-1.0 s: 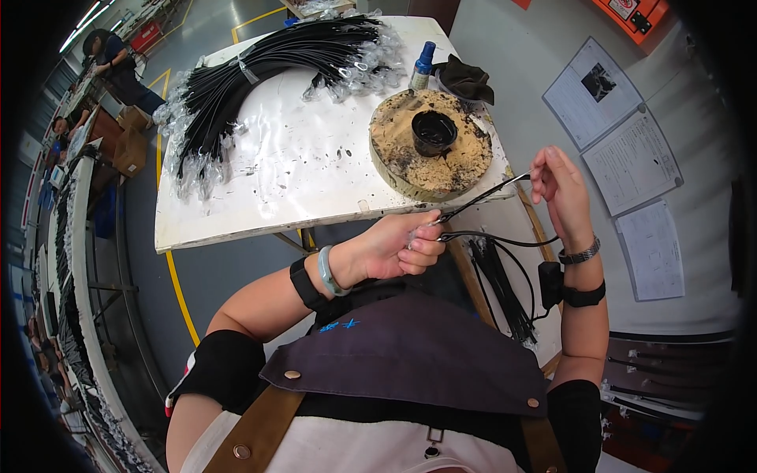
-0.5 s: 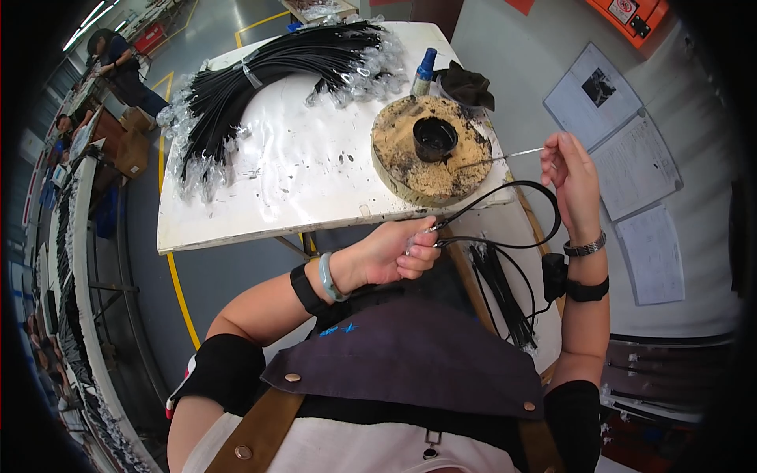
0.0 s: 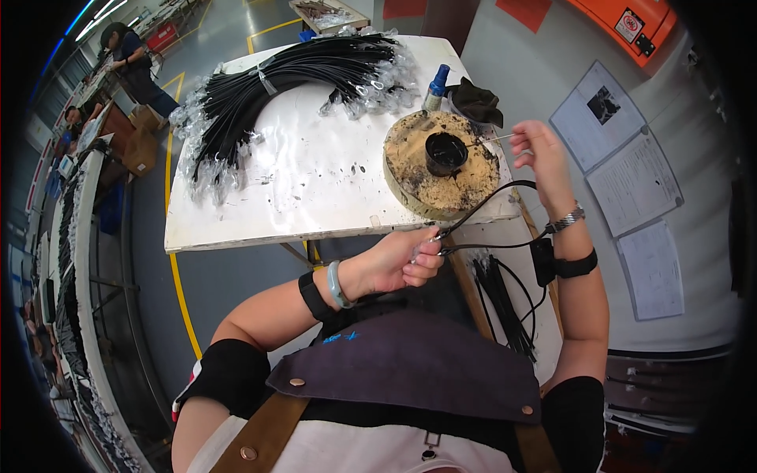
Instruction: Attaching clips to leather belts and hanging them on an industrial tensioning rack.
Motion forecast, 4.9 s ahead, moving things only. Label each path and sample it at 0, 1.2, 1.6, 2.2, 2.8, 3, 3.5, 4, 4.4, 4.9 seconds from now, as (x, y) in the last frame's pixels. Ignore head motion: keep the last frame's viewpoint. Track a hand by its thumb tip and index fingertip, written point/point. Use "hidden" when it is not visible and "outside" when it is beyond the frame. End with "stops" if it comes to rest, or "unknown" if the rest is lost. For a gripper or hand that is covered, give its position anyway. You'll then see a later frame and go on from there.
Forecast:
black leather strap with metal clips: (535, 187) (567, 186) (563, 193) (556, 206) (551, 216) (540, 214) (570, 225) (569, 230) stops
thin applicator stick: (492, 140) (519, 222) (521, 222) (526, 223) (484, 135) (482, 131) (495, 132) stops
left hand: (435, 227)/(419, 249) (451, 217)/(434, 236) unknown
right hand: (527, 123)/(513, 133) (575, 198)/(557, 209) unknown

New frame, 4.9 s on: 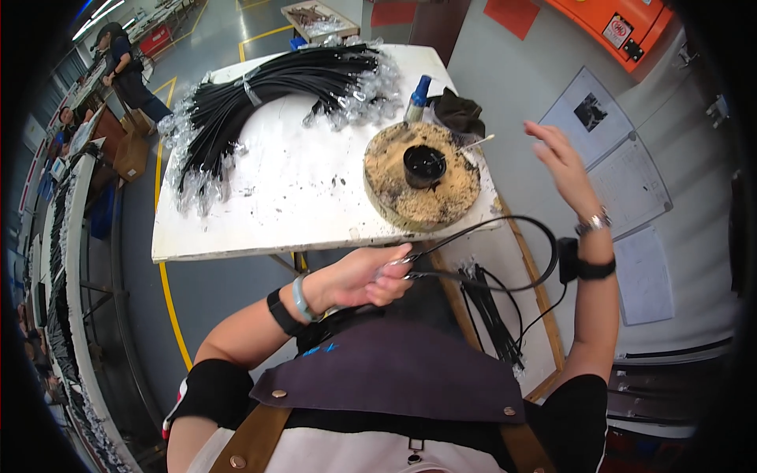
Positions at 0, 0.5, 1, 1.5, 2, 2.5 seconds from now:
black leather strap with metal clips: (554, 245) (528, 221) (538, 258) (635, 319) (647, 316) (663, 316)
left hand: (406, 244)/(381, 272) (374, 239)/(356, 277) (471, 251)/(441, 267) (497, 311)/(490, 308) (663, 303)/(660, 303) (696, 303)/(689, 313)
right hand: (538, 146)/(527, 127) (476, 126)/(485, 123) (529, 271)/(526, 257) (681, 298)/(672, 286) (660, 308)/(653, 299) unknown

